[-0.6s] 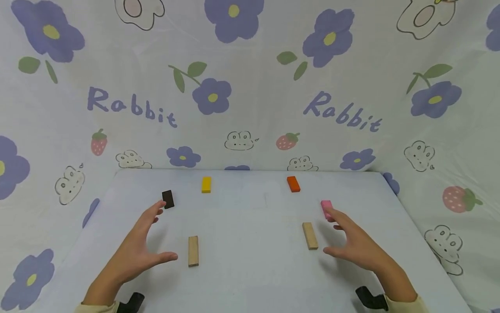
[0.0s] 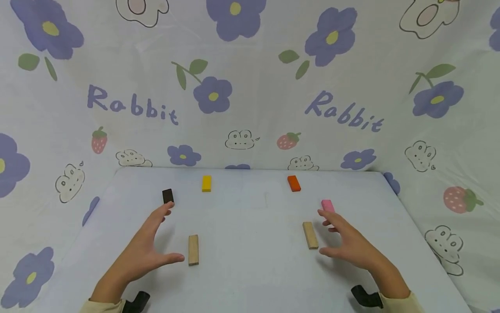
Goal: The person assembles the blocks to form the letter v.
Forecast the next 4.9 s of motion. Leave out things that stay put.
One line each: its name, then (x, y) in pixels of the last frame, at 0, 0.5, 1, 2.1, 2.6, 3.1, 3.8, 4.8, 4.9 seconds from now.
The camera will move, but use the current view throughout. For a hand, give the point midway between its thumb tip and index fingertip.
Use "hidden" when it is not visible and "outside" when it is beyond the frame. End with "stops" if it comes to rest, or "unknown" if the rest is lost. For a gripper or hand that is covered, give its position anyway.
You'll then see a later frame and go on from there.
plain wooden block: (310, 235) (310, 235) (310, 235) (310, 235) (310, 235) (310, 236) (309, 236) (301, 238) (300, 238)
left hand: (191, 222) (196, 226) (200, 228) (205, 235) (205, 239) (206, 241) (206, 241) (213, 239) (213, 239)
right hand: (316, 223) (312, 224) (309, 225) (310, 227) (308, 227) (307, 228) (307, 229) (300, 230) (299, 230)

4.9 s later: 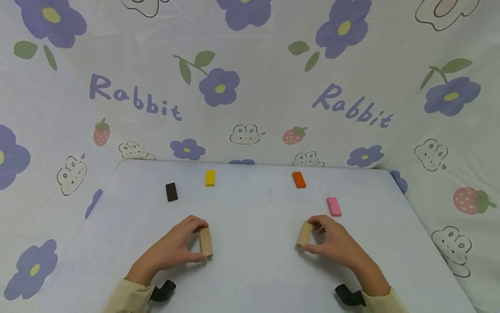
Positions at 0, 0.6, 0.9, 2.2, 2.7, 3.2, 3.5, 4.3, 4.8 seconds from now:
plain wooden block: (206, 243) (213, 242) (216, 241) (227, 244) (232, 243) stops
plain wooden block: (305, 235) (297, 236) (292, 237) (276, 240) (273, 240) (264, 242) (260, 243) (253, 245) (253, 246)
left hand: (217, 234) (223, 234) (226, 234) (236, 236) (241, 236) stops
right hand: (304, 227) (297, 229) (293, 229) (278, 233) (275, 232) (267, 236) (263, 237) (258, 238) (257, 239)

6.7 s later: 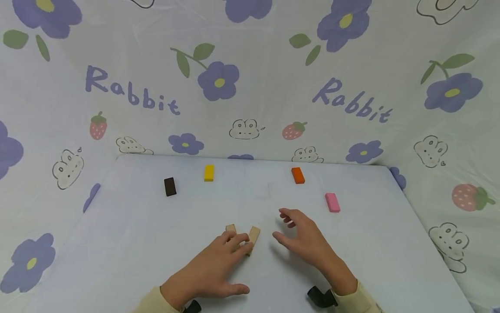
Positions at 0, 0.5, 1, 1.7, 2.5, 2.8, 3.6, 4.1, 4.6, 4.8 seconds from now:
right hand: (278, 216) (280, 212) (301, 199) (319, 191) (329, 194) (331, 196) (330, 198) (329, 198) (325, 198) (324, 198)

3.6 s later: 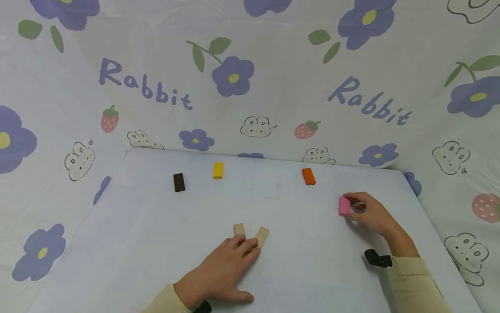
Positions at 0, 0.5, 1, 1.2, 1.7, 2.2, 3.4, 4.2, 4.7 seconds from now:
pink block: (345, 206) (343, 206) (339, 206) (336, 207) (330, 206) (325, 203) (313, 205) (300, 207) (292, 208)
right hand: (340, 201) (339, 201) (336, 201) (334, 200) (328, 200) (323, 199) (313, 200) (301, 202) (294, 204)

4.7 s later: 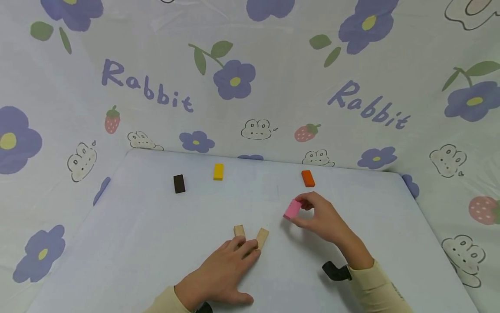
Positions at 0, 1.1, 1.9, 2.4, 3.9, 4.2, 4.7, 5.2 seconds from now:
pink block: (292, 210) (283, 213) (275, 217) (272, 218) stops
right hand: (294, 205) (285, 209) (278, 212) (275, 213) (272, 216) (272, 216) (273, 213) (277, 209)

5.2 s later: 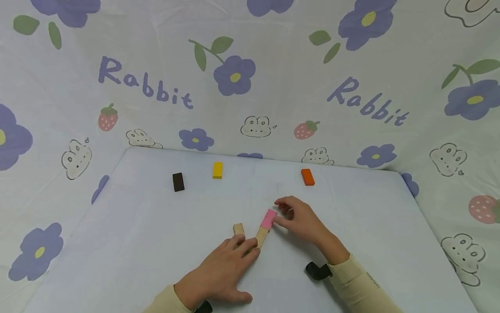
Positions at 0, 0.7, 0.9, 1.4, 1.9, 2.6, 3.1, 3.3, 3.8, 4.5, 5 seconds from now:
right hand: (277, 207) (295, 195) (300, 193) (308, 188) (311, 184) (314, 179) (315, 177) (314, 177) (313, 174) (309, 173) (309, 174)

